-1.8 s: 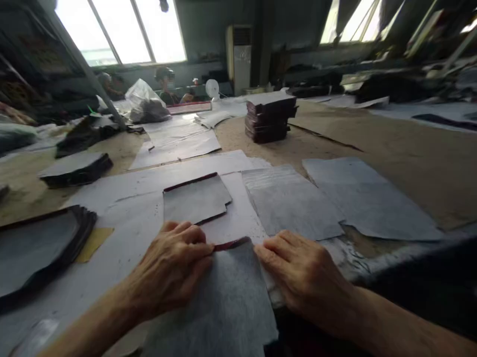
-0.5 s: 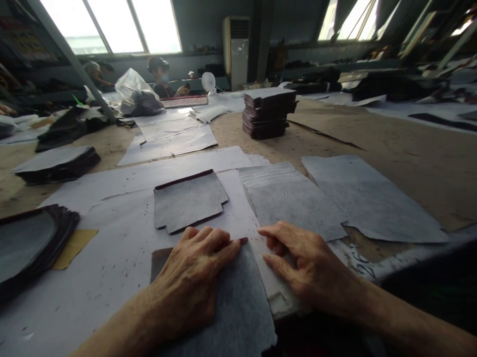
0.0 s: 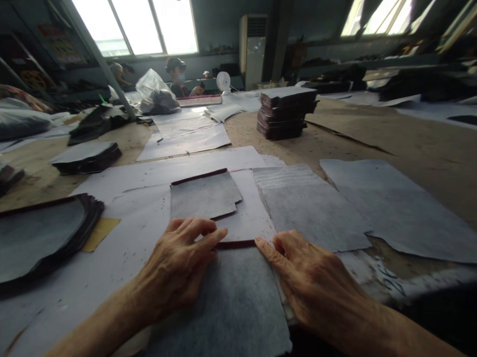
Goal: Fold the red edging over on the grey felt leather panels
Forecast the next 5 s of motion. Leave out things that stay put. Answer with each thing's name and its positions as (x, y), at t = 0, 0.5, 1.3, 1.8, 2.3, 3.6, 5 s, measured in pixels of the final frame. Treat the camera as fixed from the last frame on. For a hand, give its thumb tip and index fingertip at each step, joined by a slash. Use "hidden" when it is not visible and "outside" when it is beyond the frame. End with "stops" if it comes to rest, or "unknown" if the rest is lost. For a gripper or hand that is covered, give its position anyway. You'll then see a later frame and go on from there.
grey felt panel with red edging: (224, 302) (214, 308) (191, 304) (186, 296) (182, 292) (198, 319) (201, 197)
left hand: (207, 248)/(231, 232) (181, 244)/(198, 240) (179, 255)/(195, 242) (155, 299)/(181, 269) (157, 304)/(179, 270) (197, 254)/(207, 257) (175, 179)/(179, 181)
right hand: (287, 267)/(258, 242) (274, 235)/(272, 241) (210, 254)/(198, 256) (224, 254)/(183, 244) (222, 257)/(179, 244) (225, 250)/(220, 255) (221, 167)/(227, 167)

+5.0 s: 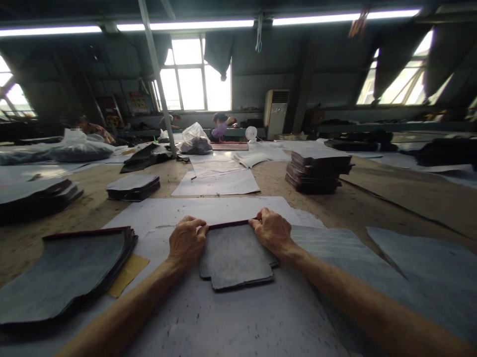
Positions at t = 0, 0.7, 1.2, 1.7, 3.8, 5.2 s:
grey felt panel with red edging: (358, 278) (358, 278) (358, 278) (359, 285) outside outside
right hand: (253, 219)/(259, 218) (291, 244)/(287, 239) outside (448, 352)/(399, 316) outside outside

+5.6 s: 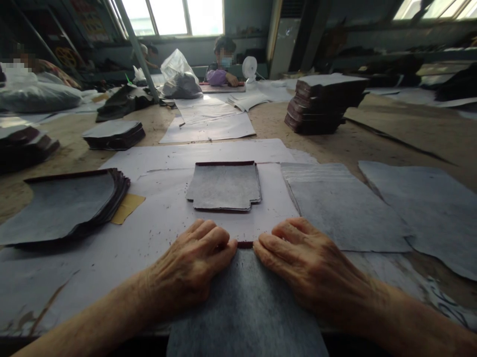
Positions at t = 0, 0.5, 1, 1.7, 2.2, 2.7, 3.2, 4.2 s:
grey felt panel with red edging: (246, 307) (246, 310) (237, 306) (244, 303) (252, 301) (260, 292) (259, 288) (263, 295)
left hand: (218, 254)/(242, 248) (200, 244)/(230, 231) (193, 250)/(221, 243) (194, 249)/(223, 247) (218, 241)/(233, 233) (270, 242)/(288, 243) (271, 245)/(290, 252) (265, 244)/(286, 219)
right hand: (270, 258)/(258, 254) (259, 259)/(243, 250) (258, 258)/(237, 243) (299, 273)/(271, 260) (308, 286)/(283, 275) (337, 275)/(299, 251) (325, 270)/(290, 249) (321, 258)/(289, 236)

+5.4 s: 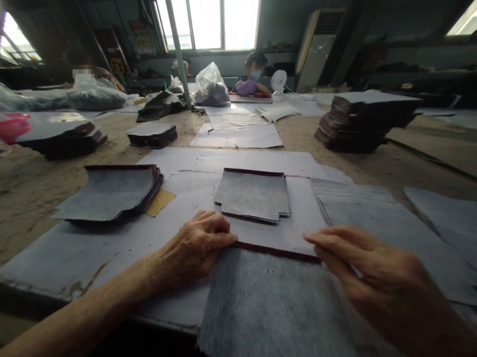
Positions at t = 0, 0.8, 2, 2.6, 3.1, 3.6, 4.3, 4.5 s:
grey felt panel with red edging: (272, 309) (257, 296) (251, 291) (257, 309) (250, 298) (268, 281) (252, 197) (251, 196)
left hand: (224, 239)/(242, 244) (214, 243)/(234, 241) (206, 271)/(218, 269) (212, 262)/(227, 258) (218, 256)/(232, 248) unknown
right hand: (312, 244)/(291, 240) (255, 255)/(232, 248) (254, 255)/(225, 242) (259, 255)/(242, 245) (278, 266)/(276, 276) (308, 256)/(315, 278) (276, 172)/(276, 174) (273, 172)/(276, 174)

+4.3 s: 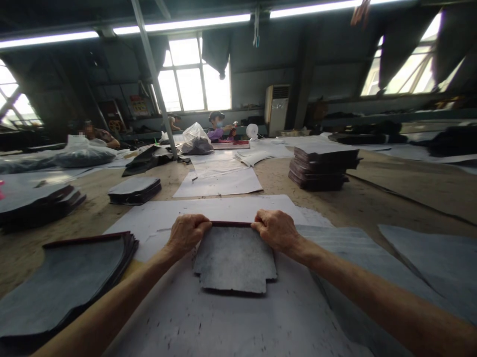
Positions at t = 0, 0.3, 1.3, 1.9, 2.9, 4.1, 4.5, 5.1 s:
grey felt panel with red edging: (361, 278) (361, 278) (361, 278) (361, 278) (352, 269) hidden outside outside
left hand: (210, 222)/(212, 226) (209, 219)/(209, 222) (205, 229)/(207, 225) (204, 226)/(201, 217) (346, 303)/(350, 295) (333, 276)/(325, 264) (269, 353)/(268, 327) (256, 353)/(271, 335)
right hand: (255, 223)/(256, 224) (253, 223)/(257, 223) (253, 234)/(258, 231) (340, 292)/(329, 281) (438, 323)/(447, 356) unknown

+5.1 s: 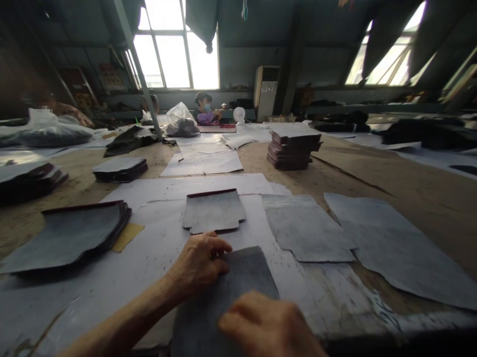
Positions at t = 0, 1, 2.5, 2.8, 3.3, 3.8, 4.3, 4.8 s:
grey felt panel with red edging: (224, 302) (229, 311) (229, 310) (231, 311) (247, 306) (249, 298) (246, 293) (244, 287)
left hand: (225, 265)/(235, 256) (208, 263)/(226, 258) (196, 254)/(210, 248) (201, 247)/(226, 254) (228, 277)/(238, 278) (237, 259)/(250, 251) (237, 266)/(261, 258) (241, 275)/(260, 259)
right hand: (214, 334)/(224, 331) (248, 260)/(239, 258) (246, 268)/(243, 268) (246, 269)/(243, 268) (253, 257)/(241, 252) (282, 269)/(266, 261) (279, 268)/(263, 258) (282, 259)/(269, 251)

